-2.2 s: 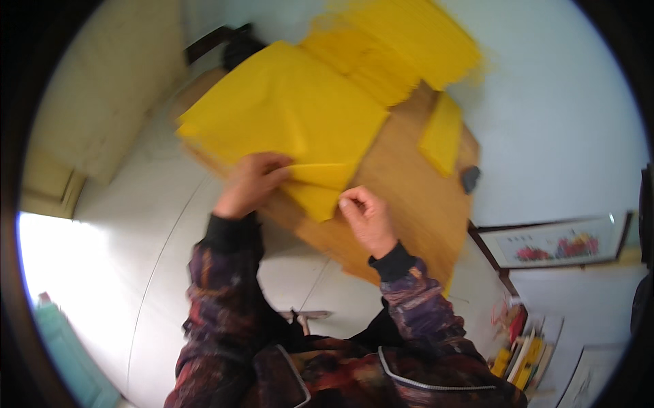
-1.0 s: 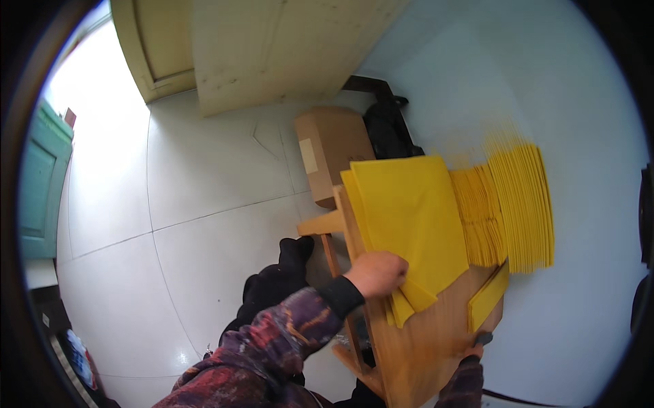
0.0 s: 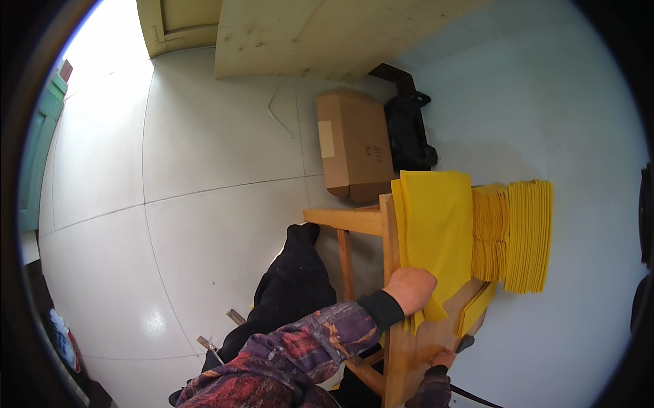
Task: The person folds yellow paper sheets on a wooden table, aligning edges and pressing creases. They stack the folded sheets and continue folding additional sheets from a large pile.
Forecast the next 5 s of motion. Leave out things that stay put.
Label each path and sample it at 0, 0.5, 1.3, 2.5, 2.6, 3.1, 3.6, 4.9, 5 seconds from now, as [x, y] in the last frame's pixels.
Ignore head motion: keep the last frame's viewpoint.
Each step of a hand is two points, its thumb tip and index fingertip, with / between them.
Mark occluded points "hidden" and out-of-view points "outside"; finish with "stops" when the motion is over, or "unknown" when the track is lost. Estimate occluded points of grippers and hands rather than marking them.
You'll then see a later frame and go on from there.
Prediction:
batch of yellow paper sheets: [437, 233] [436, 233] [438, 232] [438, 238] [441, 240] [449, 246] [445, 245] [439, 237] [439, 237]
left hand: [419, 292]/[420, 290] [418, 291]/[419, 289] [419, 291]/[420, 289] [417, 280]/[414, 275] [415, 278]/[412, 272] [411, 275]/[404, 274] [415, 273]/[407, 276] [416, 278]/[413, 272] [417, 279]/[413, 273]
right hand: [441, 353]/[443, 349] [435, 356]/[441, 350] [436, 356]/[441, 350] [415, 334]/[419, 335] [413, 339]/[415, 341] [453, 345]/[460, 345] [454, 341]/[455, 345] [425, 315]/[423, 318] [430, 310]/[428, 314]

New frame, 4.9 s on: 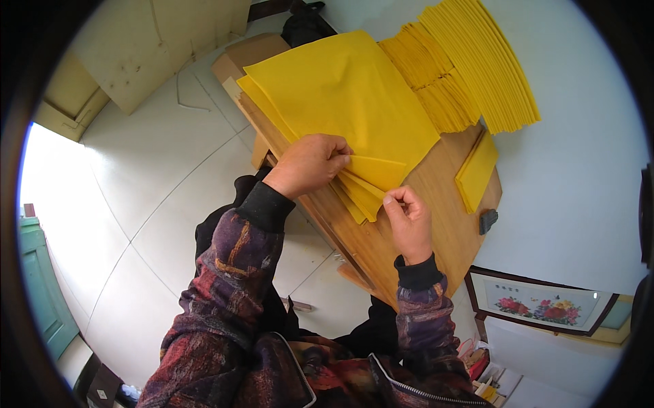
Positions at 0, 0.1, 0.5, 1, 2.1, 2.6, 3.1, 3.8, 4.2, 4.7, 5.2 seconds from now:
right hand: [385, 197]/[387, 202] [390, 189]/[391, 196] [401, 192]/[405, 190] [378, 205]/[382, 207] [374, 208]/[377, 211] [393, 180]/[397, 184] [373, 212]/[377, 213] [392, 180]/[396, 184] [373, 216]/[377, 213] [373, 210]/[378, 212] [398, 185]/[402, 184]

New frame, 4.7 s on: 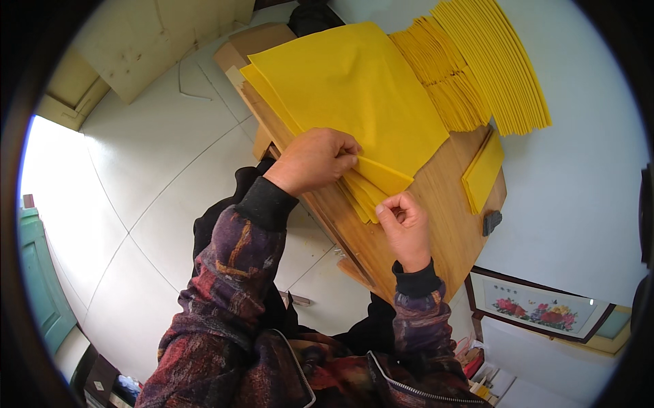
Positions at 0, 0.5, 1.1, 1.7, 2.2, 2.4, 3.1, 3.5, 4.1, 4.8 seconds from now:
right hand: [379, 208]/[383, 211] [406, 184]/[410, 183] [375, 210]/[380, 213] [399, 177]/[403, 181] [376, 213]/[379, 213] [377, 210]/[381, 212] [387, 199]/[394, 203] [403, 189]/[407, 189] [376, 207]/[381, 210] [399, 187]/[405, 190]

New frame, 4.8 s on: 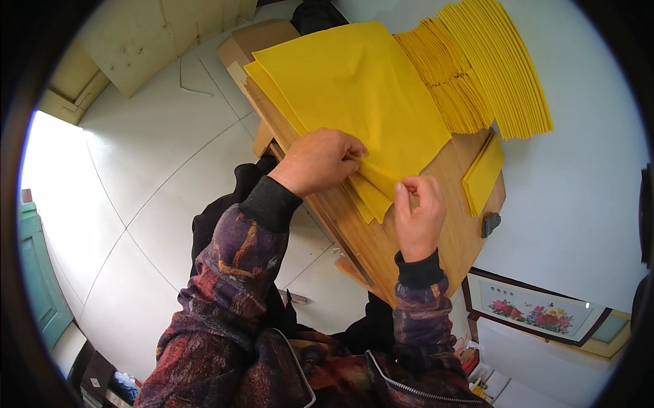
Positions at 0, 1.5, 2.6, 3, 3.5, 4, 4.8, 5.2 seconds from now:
batch of yellow paper sheets: [354, 97] [376, 105] [356, 97] stops
left hand: [352, 165]/[355, 153] [339, 161]/[341, 153] [351, 159]/[354, 150] [352, 160]/[355, 151] [353, 160]/[356, 152] [353, 161]/[355, 151] [351, 173]/[346, 165] [348, 164]/[348, 159]
right hand: [402, 188]/[407, 191] [480, 236]/[485, 235] [379, 217]/[385, 210] [383, 209]/[389, 208] [396, 198]/[399, 203] [395, 206]/[401, 200] [388, 198]/[393, 201] [381, 214]/[391, 195]

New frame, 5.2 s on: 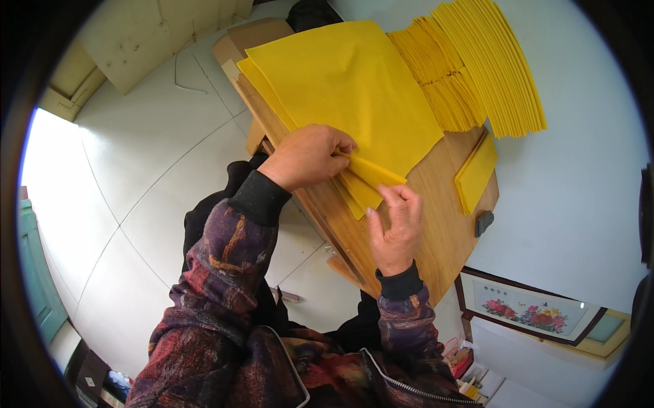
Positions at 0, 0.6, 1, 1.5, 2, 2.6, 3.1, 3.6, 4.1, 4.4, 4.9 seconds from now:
left hand: [339, 160]/[338, 155] [343, 162]/[347, 151] [342, 173]/[345, 153] [340, 162]/[336, 157] [342, 166]/[345, 152] [340, 164]/[336, 160] [341, 163]/[337, 158] [341, 167]/[336, 161] [335, 167]/[336, 160] [335, 166]/[341, 155] [329, 161]/[349, 129]
right hand: [371, 210]/[381, 191] [374, 205]/[378, 203] [380, 194]/[385, 197] [369, 215]/[372, 210] [374, 206]/[380, 206] [378, 210]/[385, 203] [373, 206]/[380, 207] [380, 193]/[388, 196] [373, 193]/[382, 187] [372, 193]/[381, 186] [382, 191]/[389, 188]

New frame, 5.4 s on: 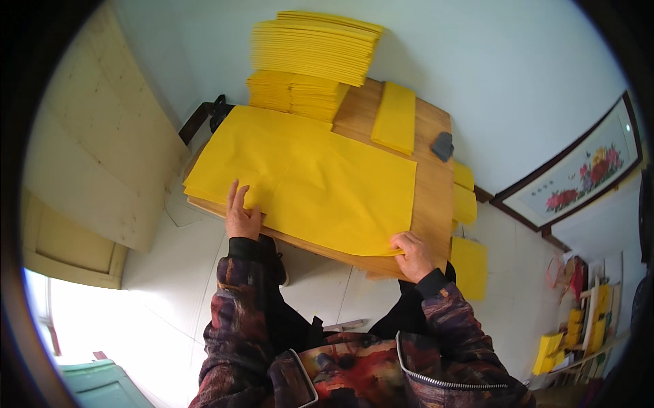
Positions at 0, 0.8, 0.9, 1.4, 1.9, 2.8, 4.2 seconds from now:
batch of yellow paper sheets: [335, 192] [385, 216] [384, 214] [384, 217] [381, 216] [379, 215] [373, 221]
left hand: [250, 210]/[247, 186] [339, 261]/[353, 242] [338, 259]/[352, 242] [340, 258]/[347, 253] [359, 270]/[355, 253] [367, 270]/[358, 256] [367, 272]/[367, 254]
right hand: [400, 250]/[396, 245] [410, 283]/[414, 270] [400, 279]/[403, 268] [400, 273]/[400, 272] [399, 264]/[399, 259] [381, 270]/[386, 256] [386, 267]/[392, 252]

